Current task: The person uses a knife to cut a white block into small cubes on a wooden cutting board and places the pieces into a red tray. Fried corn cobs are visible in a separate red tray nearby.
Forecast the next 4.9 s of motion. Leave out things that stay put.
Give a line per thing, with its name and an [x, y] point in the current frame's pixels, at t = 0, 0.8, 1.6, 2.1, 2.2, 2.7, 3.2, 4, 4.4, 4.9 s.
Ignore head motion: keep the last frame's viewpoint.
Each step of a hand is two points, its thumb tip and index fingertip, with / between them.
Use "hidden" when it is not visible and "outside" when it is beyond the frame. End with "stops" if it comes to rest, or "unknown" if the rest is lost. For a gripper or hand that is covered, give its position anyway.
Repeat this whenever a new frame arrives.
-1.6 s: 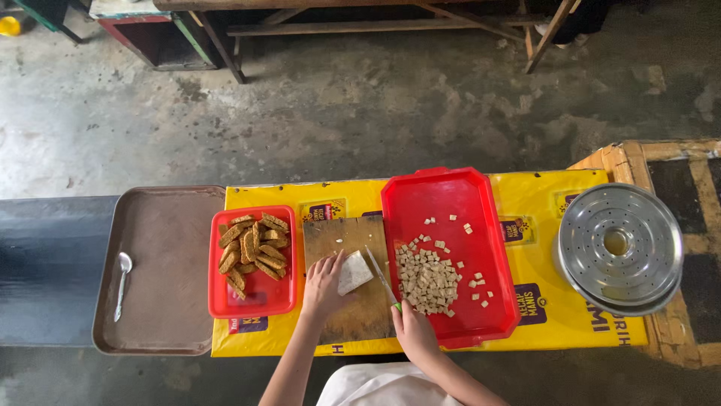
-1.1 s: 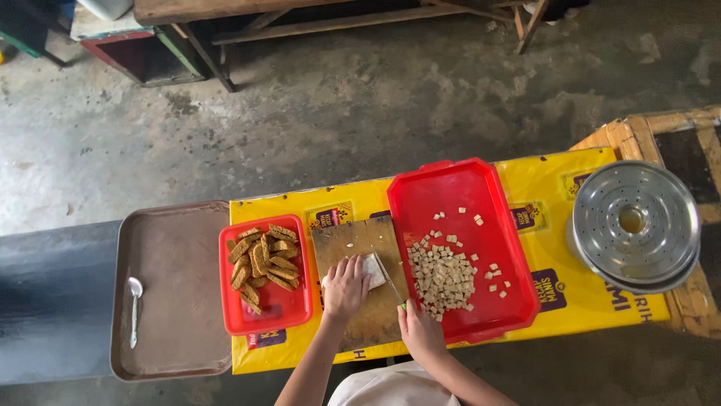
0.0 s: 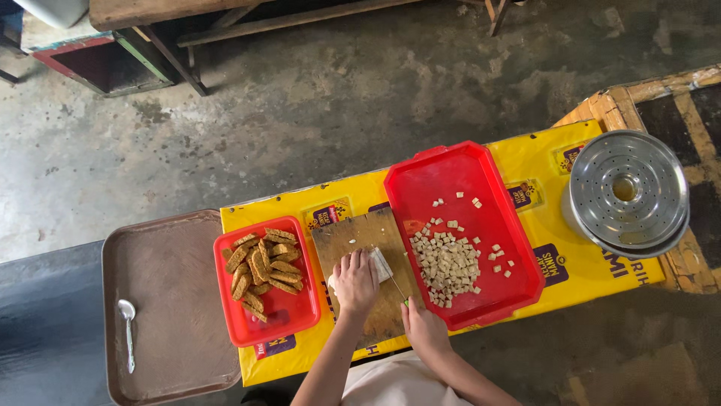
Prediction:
green-handled knife: [393, 281] [392, 279] [391, 277] [390, 279] [390, 279] [390, 280] [416, 317] [390, 279] stops
right hand: [403, 307]/[411, 303] [402, 306]/[411, 303] [400, 302]/[412, 306] [399, 303]/[409, 306] [398, 302]/[407, 305] [399, 305]/[410, 308] [430, 342]/[441, 342] [400, 307]/[411, 309] stops

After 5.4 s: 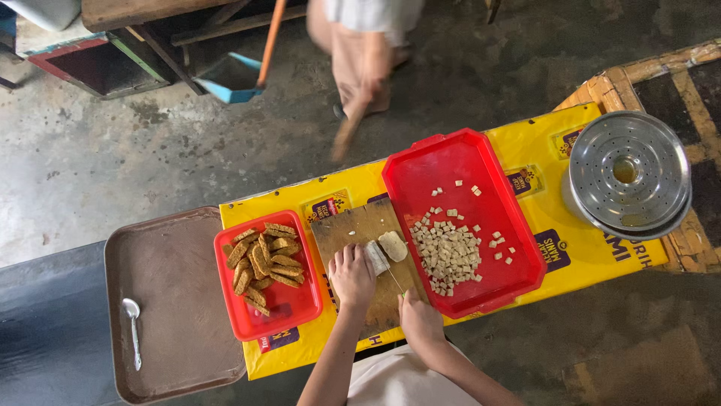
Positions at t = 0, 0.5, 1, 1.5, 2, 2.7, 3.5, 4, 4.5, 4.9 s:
green-handled knife: [390, 272] [388, 270] [385, 271] [388, 272] [404, 284] [433, 261] [406, 271] [399, 269] stops
white tempeh block: [357, 265] [356, 265] [354, 265] [355, 265] [352, 280] [344, 284] stops
left hand: [365, 256]/[357, 245] [364, 253]/[357, 245] [364, 254]/[357, 245] [363, 252]/[357, 247] [360, 264]/[353, 259] [400, 267]/[390, 232] [393, 279]/[378, 234] [391, 271]/[376, 238] stops
right hand: [399, 297]/[409, 302] [399, 292]/[409, 297] [394, 291]/[404, 295] [397, 298]/[408, 302] [415, 305]/[427, 309] [439, 290]/[446, 298] [412, 295]/[422, 299] [405, 291]/[415, 295] stops

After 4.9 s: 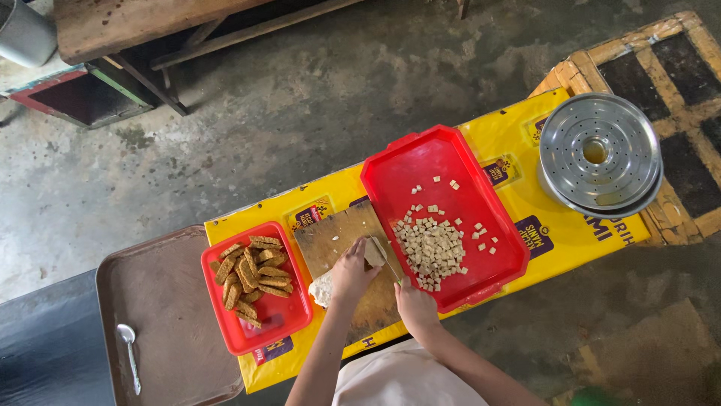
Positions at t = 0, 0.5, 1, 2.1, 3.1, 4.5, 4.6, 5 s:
green-handled knife: [389, 264] [390, 263] [387, 259] [393, 263] [386, 262] [403, 262] [403, 263] [403, 276]
pale tempeh slice: [374, 251] [375, 252] [375, 252] [379, 249] [376, 244] [376, 242] [370, 237] [367, 235]
left hand: [379, 270]/[362, 238] [380, 267]/[371, 245] [374, 270]/[370, 245] [383, 257]/[376, 231] [377, 273]/[347, 231] [375, 247]/[373, 237] [372, 244]/[370, 232] [371, 243]/[369, 230]
right hand: [396, 285]/[406, 289] [395, 286]/[405, 290] [395, 284]/[407, 286] [401, 282]/[411, 284] [400, 284]/[411, 287] [407, 289]/[416, 297] [407, 290]/[417, 299] [412, 301]/[421, 306]

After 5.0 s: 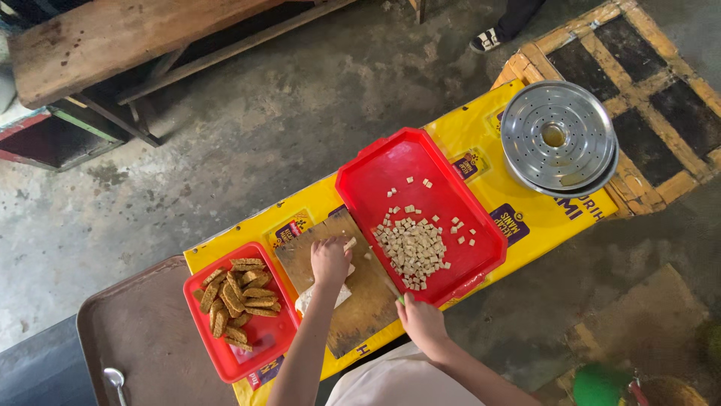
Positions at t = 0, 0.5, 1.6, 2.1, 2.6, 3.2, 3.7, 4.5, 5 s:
green-handled knife: [388, 280] [388, 279] [401, 279] [389, 281] [388, 280] [404, 277] [385, 276] [382, 271] [381, 270]
pale tempeh slice: [347, 245] [360, 260] [359, 264] [362, 263] [362, 263] [360, 262] [362, 258] [359, 253] [359, 251]
left hand: [352, 252]/[348, 239] [362, 267]/[358, 258] stops
right hand: [399, 303]/[409, 307] [397, 300]/[410, 305] [411, 299]/[419, 305] [399, 304]/[411, 308] [398, 303]/[409, 306] [414, 300]/[423, 306] [397, 299]/[409, 304] [394, 298]/[406, 300] [393, 297]/[405, 290]

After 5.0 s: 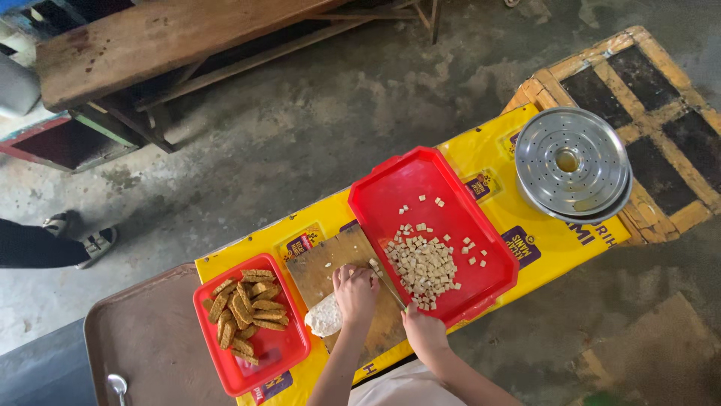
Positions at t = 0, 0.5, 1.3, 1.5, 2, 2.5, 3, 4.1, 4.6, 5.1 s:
green-handled knife: [391, 288] [391, 289] [383, 279] [379, 273] [439, 283] [466, 297] [399, 280] [376, 283] stops
left hand: [373, 279]/[369, 278] [375, 278]/[369, 272] [357, 264]/[349, 259] [359, 258]/[353, 245] [418, 246]/[417, 231] [395, 280]/[388, 260] [366, 296]/[347, 265] [367, 286]/[360, 273] stops
right hand: [403, 315]/[415, 308] [401, 314]/[412, 312] [394, 306]/[404, 310] [389, 303]/[399, 306] [439, 303]/[448, 311] [466, 316]/[476, 313] [406, 313]/[414, 305] [388, 305]/[395, 307] stops

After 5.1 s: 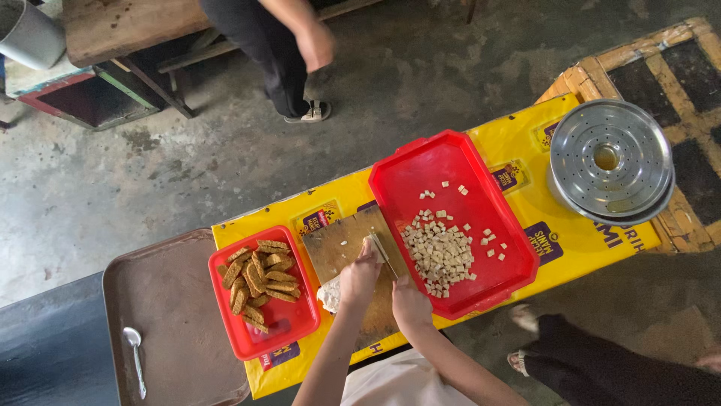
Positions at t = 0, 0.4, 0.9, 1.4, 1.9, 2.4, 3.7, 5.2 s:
green-handled knife: [385, 258] [386, 262] [404, 281] [383, 258] [383, 259] [386, 268] [405, 260] [396, 257]
left hand: [378, 264]/[372, 253] [377, 263]/[372, 250] [377, 266]/[371, 249] [372, 263]/[369, 253] [374, 262]/[367, 250] [372, 264]/[368, 256] [378, 274]/[359, 229] [376, 274]/[341, 238]
right hand: [394, 286]/[404, 290] [392, 287]/[402, 289] [413, 307]/[424, 313] [391, 283]/[401, 289] [388, 284]/[398, 285] [394, 292]/[404, 293] [412, 286]/[423, 286] [408, 281]/[417, 278]

